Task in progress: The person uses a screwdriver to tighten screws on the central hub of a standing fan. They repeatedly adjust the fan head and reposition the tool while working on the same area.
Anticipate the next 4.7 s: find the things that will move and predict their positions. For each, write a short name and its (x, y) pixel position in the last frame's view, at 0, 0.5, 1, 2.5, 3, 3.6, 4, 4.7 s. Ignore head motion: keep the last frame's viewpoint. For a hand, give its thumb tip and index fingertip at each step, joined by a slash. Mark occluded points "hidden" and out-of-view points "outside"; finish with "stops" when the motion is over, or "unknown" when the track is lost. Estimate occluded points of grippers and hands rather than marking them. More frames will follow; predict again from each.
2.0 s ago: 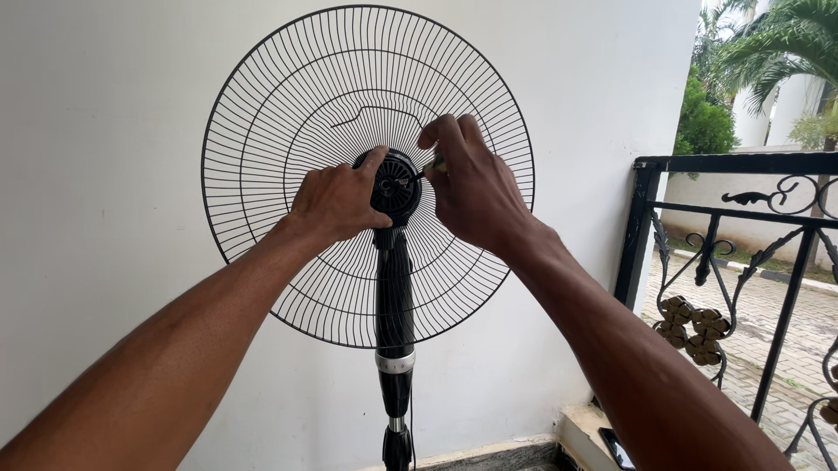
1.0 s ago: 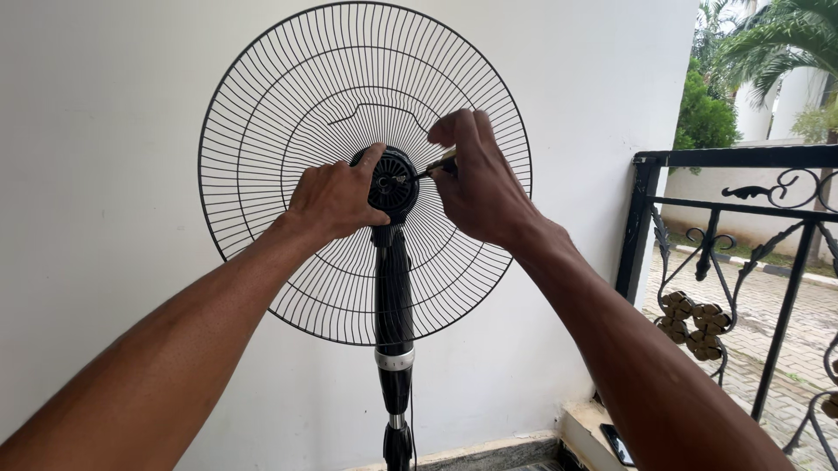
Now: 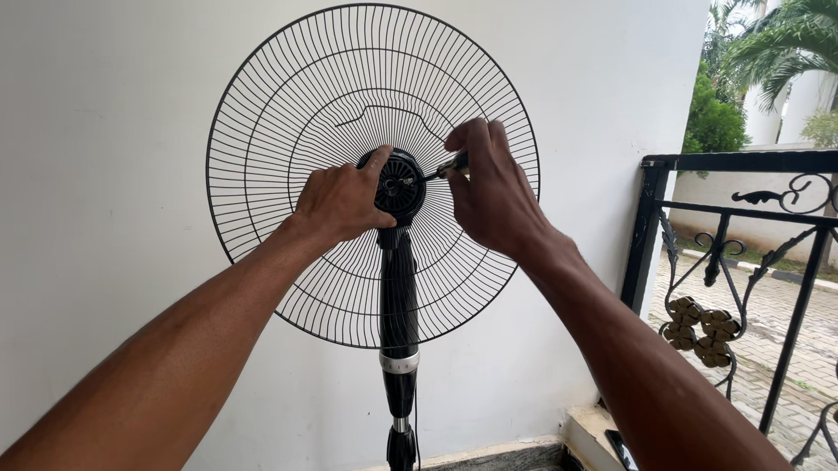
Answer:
black and yellow screwdriver: (449, 166) (448, 172) (450, 169) (457, 181) (457, 193) (454, 181) (447, 176) (455, 179)
right hand: (448, 167)/(453, 139) (438, 166)/(459, 149) (441, 175)/(462, 139) (448, 177)/(466, 170) (454, 198)/(460, 186) (452, 186)/(450, 178) (435, 177)/(442, 159) (448, 179)/(461, 161)

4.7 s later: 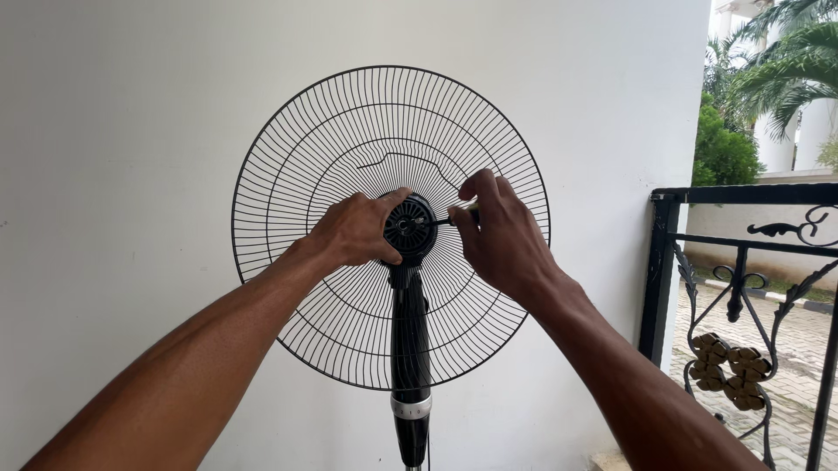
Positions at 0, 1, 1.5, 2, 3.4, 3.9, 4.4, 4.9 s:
left hand: (392, 263)/(399, 191) (353, 229)/(298, 174) (259, 243)/(263, 265) stops
right hand: (459, 216)/(470, 199) (459, 206)/(467, 188) (453, 212)/(454, 198) (452, 216)/(446, 193) (455, 214)/(458, 184) (456, 215)/(464, 196) (439, 209)/(439, 181) (455, 223)/(452, 198)

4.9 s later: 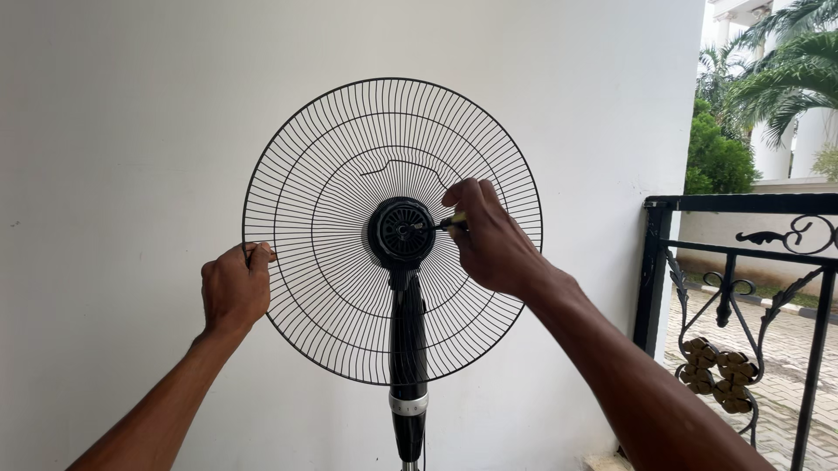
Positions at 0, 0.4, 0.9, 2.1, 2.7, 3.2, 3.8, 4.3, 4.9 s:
right hand: (456, 227)/(452, 203) (448, 217)/(451, 188) (449, 221)/(456, 195) (442, 214)/(447, 197) (454, 215)/(468, 200) (454, 221)/(447, 192) (450, 222)/(466, 211) (451, 226)/(449, 198) (452, 218)/(461, 210)

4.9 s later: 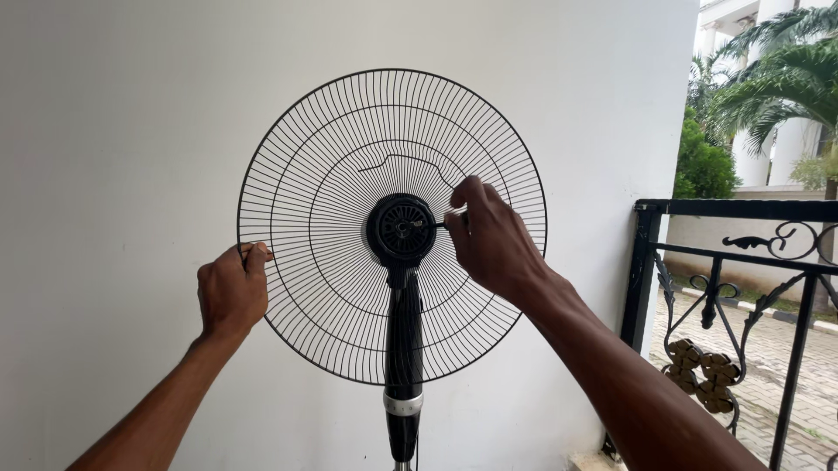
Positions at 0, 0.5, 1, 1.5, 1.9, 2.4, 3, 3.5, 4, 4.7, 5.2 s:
black and yellow screwdriver: (457, 221) (454, 220) (458, 228) (467, 229) (468, 236) (461, 230) (467, 231) (473, 237) (470, 245) (505, 376) outside
round black wire fan grille: (392, 226) (391, 225) (396, 232) (398, 232) (398, 230) (401, 227) (396, 229) (396, 228) (397, 227) (406, 238) (406, 238)
left hand: (261, 246)/(265, 263) (259, 242)/(264, 259) (259, 242)/(262, 261) (257, 243)/(261, 259) (257, 244)/(261, 261) (257, 243)/(263, 263) (256, 244)/(261, 261) (257, 244)/(262, 263) (259, 246)/(264, 265) (258, 439)/(254, 428) (365, 453)/(370, 407)
right hand: (453, 218)/(463, 210) (449, 224)/(455, 207) (454, 224)/(453, 200) (458, 219)/(471, 213) (465, 227)/(477, 223) (456, 228)/(461, 223) (457, 223)/(474, 223) (462, 229)/(479, 227) (456, 237)/(471, 235) (513, 364)/(523, 370) outside/(418, 457)

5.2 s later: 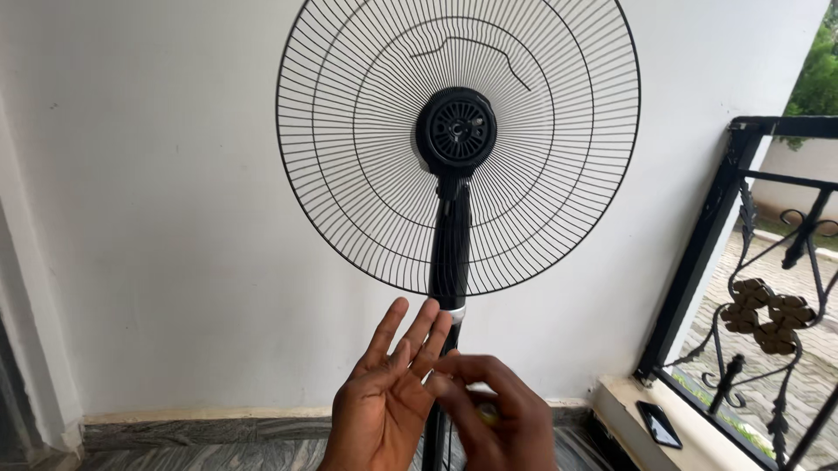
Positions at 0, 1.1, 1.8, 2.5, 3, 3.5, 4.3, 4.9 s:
black and yellow screwdriver: (484, 412) (493, 378) (514, 346) (503, 345) (503, 350) (476, 335) (507, 255) (493, 210)
small silver screw: hidden (431, 340) (409, 313) (407, 287) (417, 283) (424, 240) (466, 167) (454, 139)
left hand: (397, 342)/(405, 301) (415, 335)/(432, 346) (396, 306)/(418, 315) (394, 278)/(417, 295) (405, 272)/(425, 285) (415, 238)/(442, 253) (349, 233)/(302, 225) (347, 204)/(348, 197)
right hand: (448, 375)/(450, 354) (468, 368)/(459, 352) (536, 351)/(554, 339) (511, 362)/(521, 340) (507, 367)/(513, 341) (474, 349)/(491, 314) (505, 275)/(514, 245) (494, 226)/(495, 198)

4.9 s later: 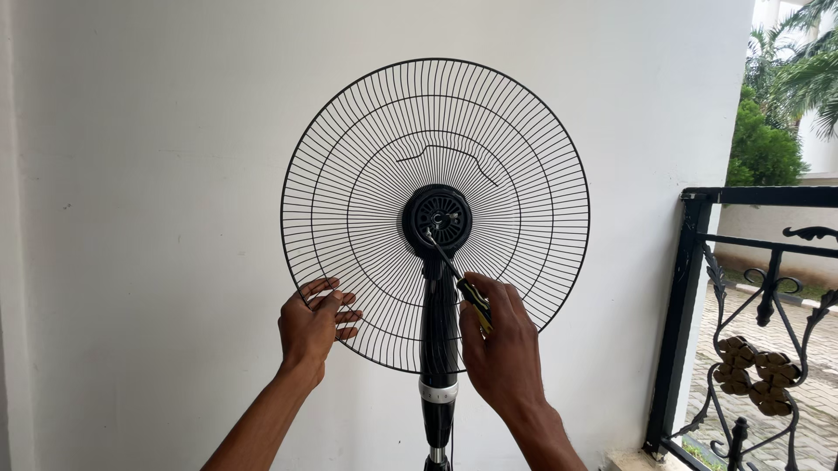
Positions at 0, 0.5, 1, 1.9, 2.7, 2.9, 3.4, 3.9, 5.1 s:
black and yellow screwdriver: (467, 290) (461, 281) (462, 270) (460, 263) (464, 249) (467, 241) (467, 225) (460, 216) (453, 204)
small silver screw: (428, 232) (425, 228) (427, 223) (423, 218) (422, 216) stops
right hand: (470, 305)/(468, 279) (464, 297)/(464, 272) (464, 282)/(464, 262) (462, 275)/(462, 256) (467, 258)/(466, 242) (467, 246)/(468, 233) (467, 234)/(466, 222) (487, 229)/(461, 213) (456, 207)/(457, 193)

